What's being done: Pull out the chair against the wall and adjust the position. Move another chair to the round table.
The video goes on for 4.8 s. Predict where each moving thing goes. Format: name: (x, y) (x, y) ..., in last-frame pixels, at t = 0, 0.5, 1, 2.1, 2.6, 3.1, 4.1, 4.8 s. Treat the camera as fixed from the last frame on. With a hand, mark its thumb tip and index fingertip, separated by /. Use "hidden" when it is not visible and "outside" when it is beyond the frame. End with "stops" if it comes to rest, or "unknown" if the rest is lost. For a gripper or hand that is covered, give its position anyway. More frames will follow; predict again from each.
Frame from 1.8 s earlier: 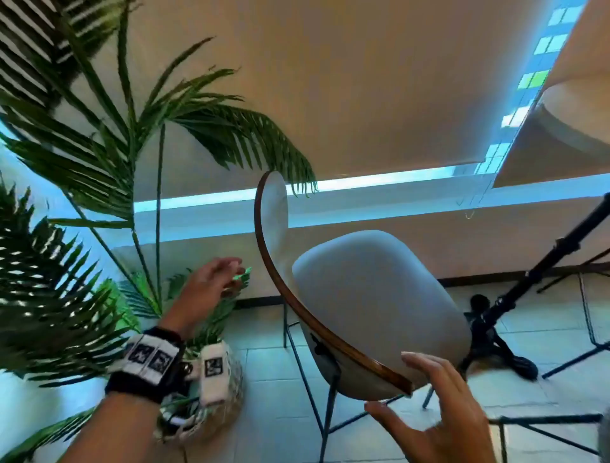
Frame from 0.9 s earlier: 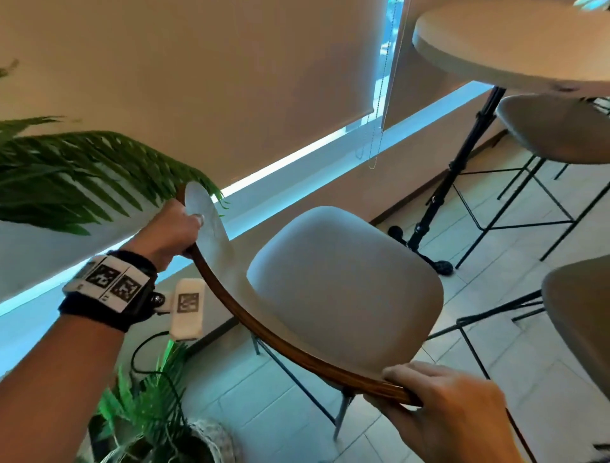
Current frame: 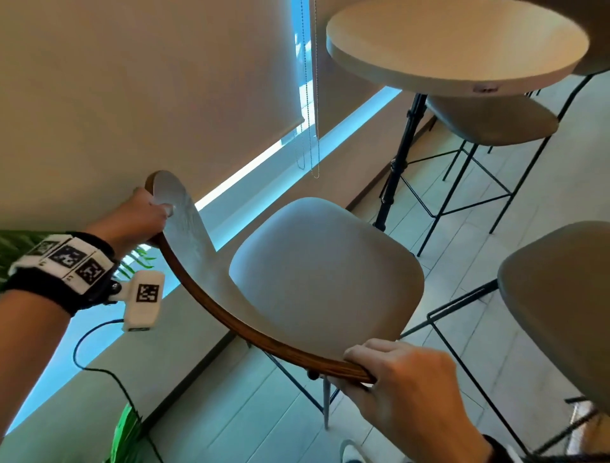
grey bar chair with wooden backrest: (316, 279) (324, 259) (327, 249) (319, 248) stops
grey bar chair with wooden backrest: (562, 301) (562, 301) (562, 301) (562, 301) (562, 301) (562, 301) outside (609, 295)
left hand: (173, 207)/(164, 217) (193, 183)/(188, 193) (203, 173)/(199, 185) unknown
right hand: (318, 395)/(334, 379) (333, 332)/(347, 330) (342, 306)/(359, 309) unknown

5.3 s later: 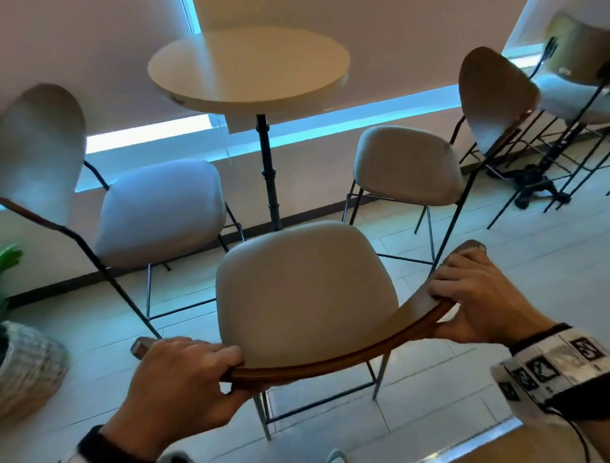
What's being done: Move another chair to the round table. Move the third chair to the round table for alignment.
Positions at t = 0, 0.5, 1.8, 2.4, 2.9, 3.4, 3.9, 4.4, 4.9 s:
grey bar chair with wooden backrest: (307, 298) (306, 286) (327, 259) stops
grey bar chair with wooden backrest: (410, 165) (410, 165) (410, 165) (410, 165) (410, 165) (410, 165) (418, 161) (414, 154) (402, 147)
left hand: (268, 387)/(234, 383) (282, 355)/(249, 354) unknown
right hand: (414, 329)/(442, 308) (410, 301)/(435, 278) unknown

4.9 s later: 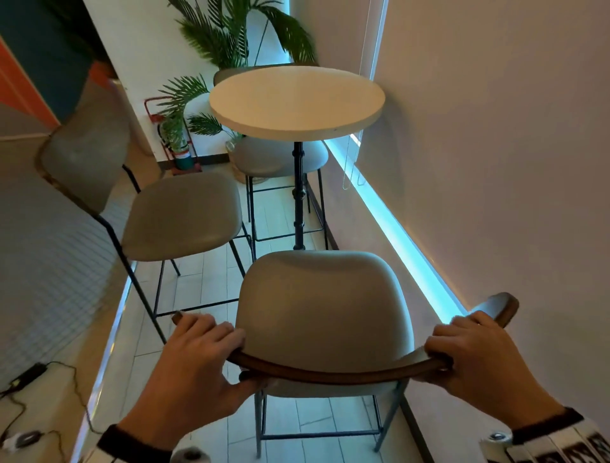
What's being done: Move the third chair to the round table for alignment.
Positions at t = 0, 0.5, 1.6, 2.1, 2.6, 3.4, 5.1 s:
grey bar chair with wooden backrest: (324, 320) (316, 288) (317, 282) (317, 283) (319, 287) (321, 292) (325, 285)
left hand: (273, 388)/(238, 363) (296, 324)/(264, 312) (289, 318)/(266, 291) unknown
right hand: (408, 369)/(430, 364) (406, 297)/(419, 287) (398, 292)/(405, 271) unknown

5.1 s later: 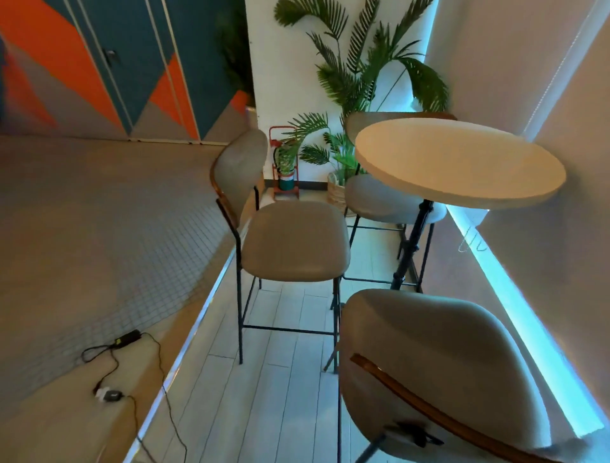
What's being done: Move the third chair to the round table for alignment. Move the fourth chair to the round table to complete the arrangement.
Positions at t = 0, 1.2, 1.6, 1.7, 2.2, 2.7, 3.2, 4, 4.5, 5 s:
grey bar chair with wooden backrest: (293, 241) (293, 241) (293, 241) (293, 241) (293, 241) (289, 233) (288, 233) (290, 231) (287, 229) (323, 182)

